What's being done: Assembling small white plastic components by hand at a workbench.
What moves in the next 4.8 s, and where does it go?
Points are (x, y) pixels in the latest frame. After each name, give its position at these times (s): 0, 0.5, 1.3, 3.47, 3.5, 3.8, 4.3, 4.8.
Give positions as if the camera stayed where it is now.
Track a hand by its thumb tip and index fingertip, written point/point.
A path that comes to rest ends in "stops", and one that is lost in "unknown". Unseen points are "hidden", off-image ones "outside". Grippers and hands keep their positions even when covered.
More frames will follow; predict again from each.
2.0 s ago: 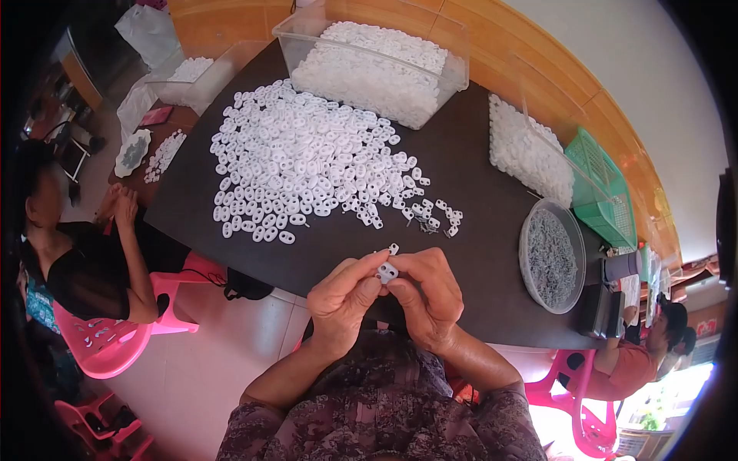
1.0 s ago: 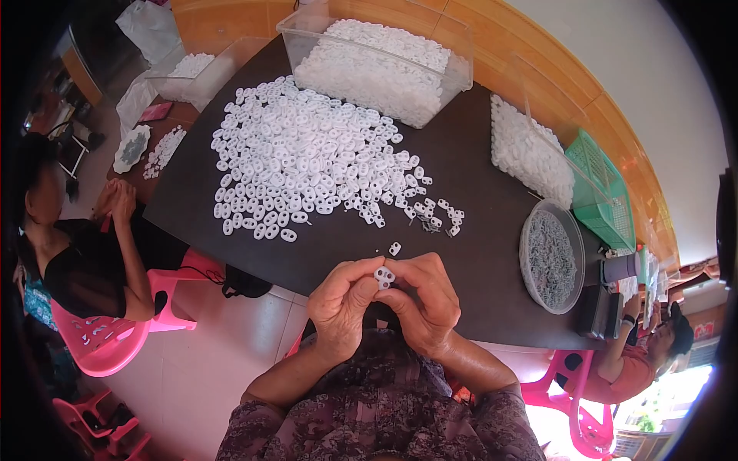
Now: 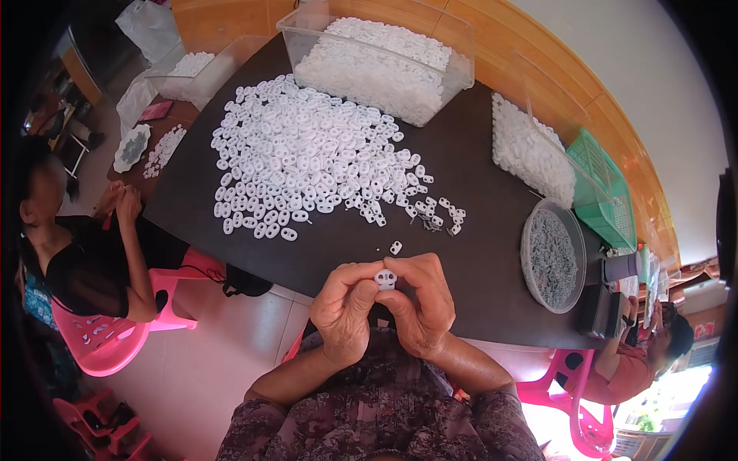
left hand: (371, 285)/(376, 268) (368, 279)/(374, 262) (374, 289)/(378, 270) (404, 256)/(402, 251) (404, 256)/(402, 252) (389, 251)/(389, 252) (391, 254)/(393, 243) (393, 255)/(397, 245)
right hand: (373, 294)/(390, 261) (376, 290)/(393, 259) (372, 295)/(394, 267) (511, 185)/(508, 182) (496, 197)/(492, 195) (455, 240)/(457, 237) (453, 241)/(453, 233) (442, 244)/(445, 240)

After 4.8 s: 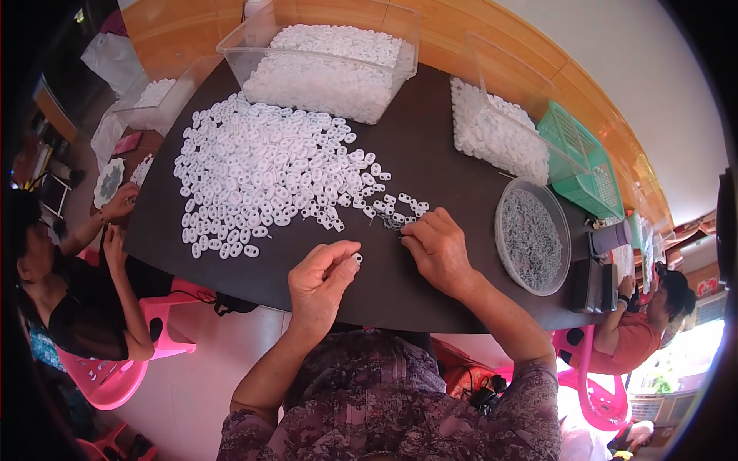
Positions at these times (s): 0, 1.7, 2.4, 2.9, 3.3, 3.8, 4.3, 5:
small white two-hole insert: (356, 258) (357, 268) (353, 272) (344, 262) (333, 258) (331, 253) (343, 256) (345, 261)
white oval plastic shell: hidden hidden hidden hidden hidden (354, 211) (360, 242) (357, 249)
tiny metal spring: hidden (365, 272) (358, 274) (354, 265) (343, 261) (340, 251) (348, 248) (351, 255)
left hand: (356, 260)/(359, 248) (356, 272)/(360, 267) (353, 277)/(356, 267) (339, 264)/(347, 258) (332, 260)/(335, 251) (325, 252)/(329, 245) (334, 254)/(338, 248) unknown
right hand: (409, 241)/(411, 237) (372, 276)/(374, 266) (362, 278)/(363, 268) (365, 261)/(366, 248) (337, 193)/(349, 190) (359, 210)/(360, 207) (367, 240)/(357, 228) (365, 253)/(362, 238)

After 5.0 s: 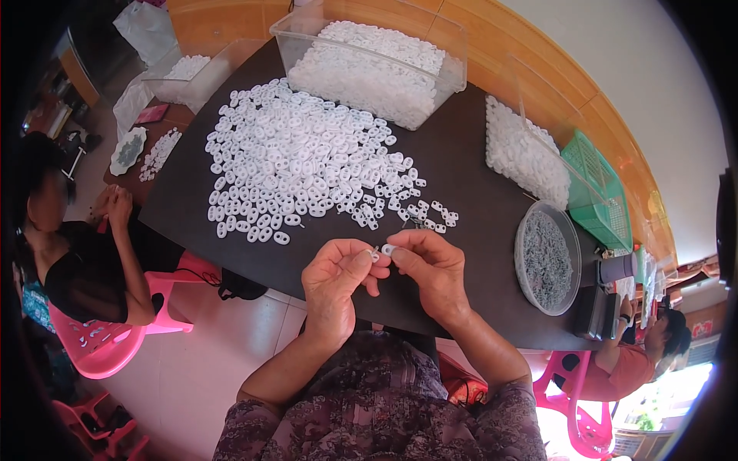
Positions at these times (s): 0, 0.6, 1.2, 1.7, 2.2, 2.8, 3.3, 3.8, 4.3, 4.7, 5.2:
small white two-hole insert: (378, 259) (379, 263) (378, 263) (380, 260) (382, 258) (388, 271) (384, 280) (384, 281) (384, 281) hidden hidden
white oval plastic shell: (389, 249) (396, 256) (391, 254) (386, 258) (384, 256) (389, 265) (382, 274) (380, 274) (385, 275) (382, 280) (378, 284)
right hand: (397, 253)/(395, 238) (399, 256)/(391, 246) (398, 254)/(389, 241) (393, 259)/(386, 245) (393, 263)/(389, 251) (384, 281)/(393, 254) (379, 287)/(391, 259) (373, 288)/(386, 261) (381, 289)/(393, 260) (373, 294)/(388, 267) (366, 296)/(385, 270)

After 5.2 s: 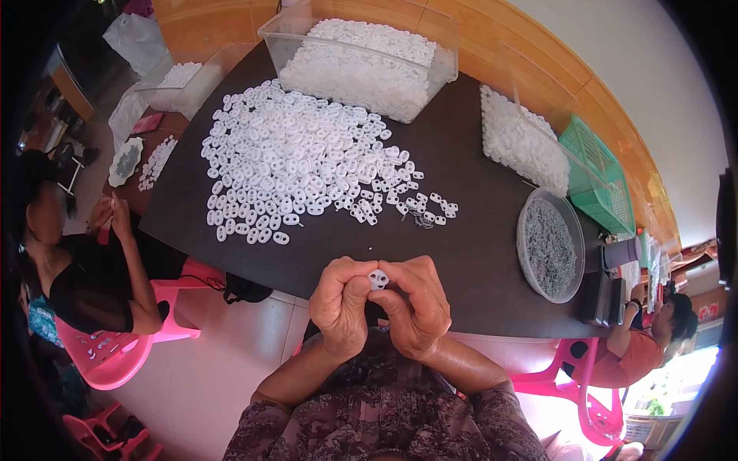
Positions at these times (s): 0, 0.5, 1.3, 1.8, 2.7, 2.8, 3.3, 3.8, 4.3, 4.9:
white oval plastic shell: (378, 279) (377, 278) (379, 279) (577, 107) hidden hidden hidden hidden hidden hidden
left hand: (366, 281)/(372, 264) (366, 285)/(370, 266) (366, 280)/(372, 264) (380, 236)/(387, 227) (354, 231)/(357, 223) (360, 230)/(368, 220) (365, 250)/(375, 233) (371, 243)/(374, 235) (390, 248)/(391, 241) (389, 258)/(395, 245)
right hand: (367, 292)/(384, 265) (369, 291)/(384, 263) (374, 283)/(387, 266) (579, 112)/(580, 105) (408, 225)/(409, 223) (410, 224)/(410, 222) (420, 224)/(419, 220) (408, 225)/(413, 226) (424, 231)/(427, 230) (407, 262)/(407, 253)

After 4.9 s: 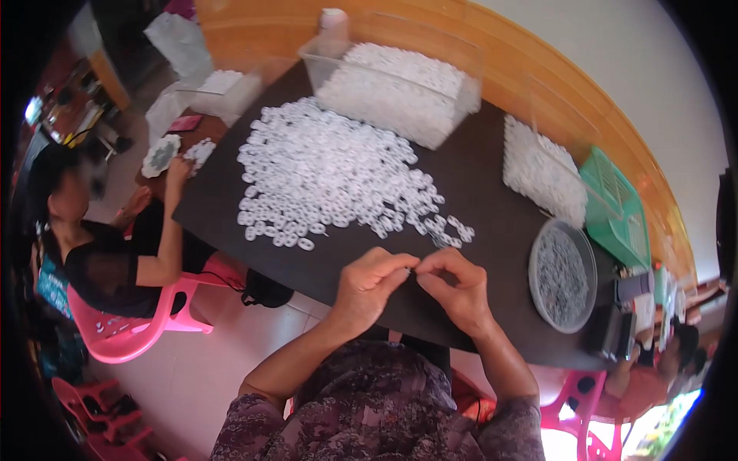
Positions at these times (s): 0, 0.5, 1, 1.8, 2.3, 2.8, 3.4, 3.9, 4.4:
small white two-hole insert: hidden (405, 279) (405, 280) (394, 264) (392, 269) (392, 271) (383, 263) (392, 271) (392, 270)
tiny metal spring: hidden (412, 282) (411, 281) (403, 267) (400, 272) (402, 275) hidden hidden (400, 270)
left hand: (405, 274)/(412, 261) (405, 282)/(406, 280) (407, 282)/(406, 280) (394, 268)/(397, 258) (390, 275)/(392, 259) (391, 278)/(395, 263) (383, 263)/(385, 258) (391, 271)/(393, 268) (392, 275)/(393, 263)
right hand: (422, 279)/(422, 270) (416, 287)/(420, 273) (412, 286)/(416, 276) (409, 251)/(410, 241) (379, 208)/(370, 199) (377, 210)/(370, 204) (413, 264)/(412, 253) (417, 269)/(410, 257) (417, 269)/(410, 256)

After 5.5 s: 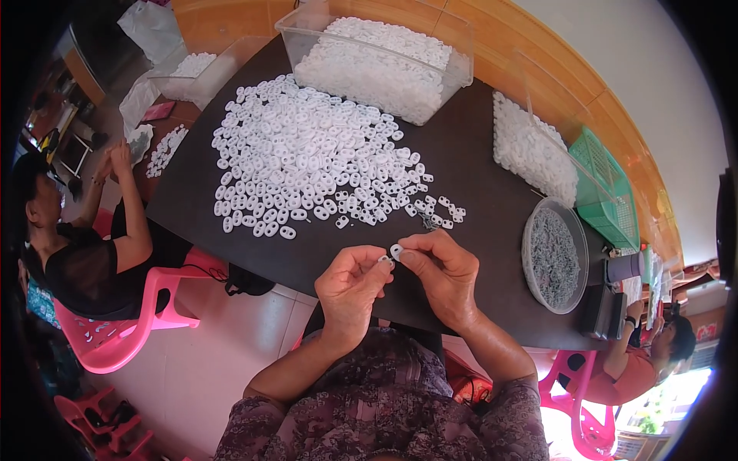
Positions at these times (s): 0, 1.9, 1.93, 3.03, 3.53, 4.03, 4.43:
white oval plastic shell: (397, 251) (390, 265) (389, 265) (385, 277) (385, 277) (567, 158) hidden
left hand: (388, 262)/(384, 254) (385, 275)/(385, 249) (385, 276)/(384, 250) (376, 284)/(381, 263) (373, 279)/(380, 266) (346, 245)/(347, 231) (345, 238)/(351, 226)
right hand: (405, 255)/(405, 246) (389, 280)/(397, 251) (388, 280)/(396, 252) (378, 285)/(393, 262) (379, 279)/(392, 261) (566, 170)/(572, 160) (580, 134)/(578, 125)

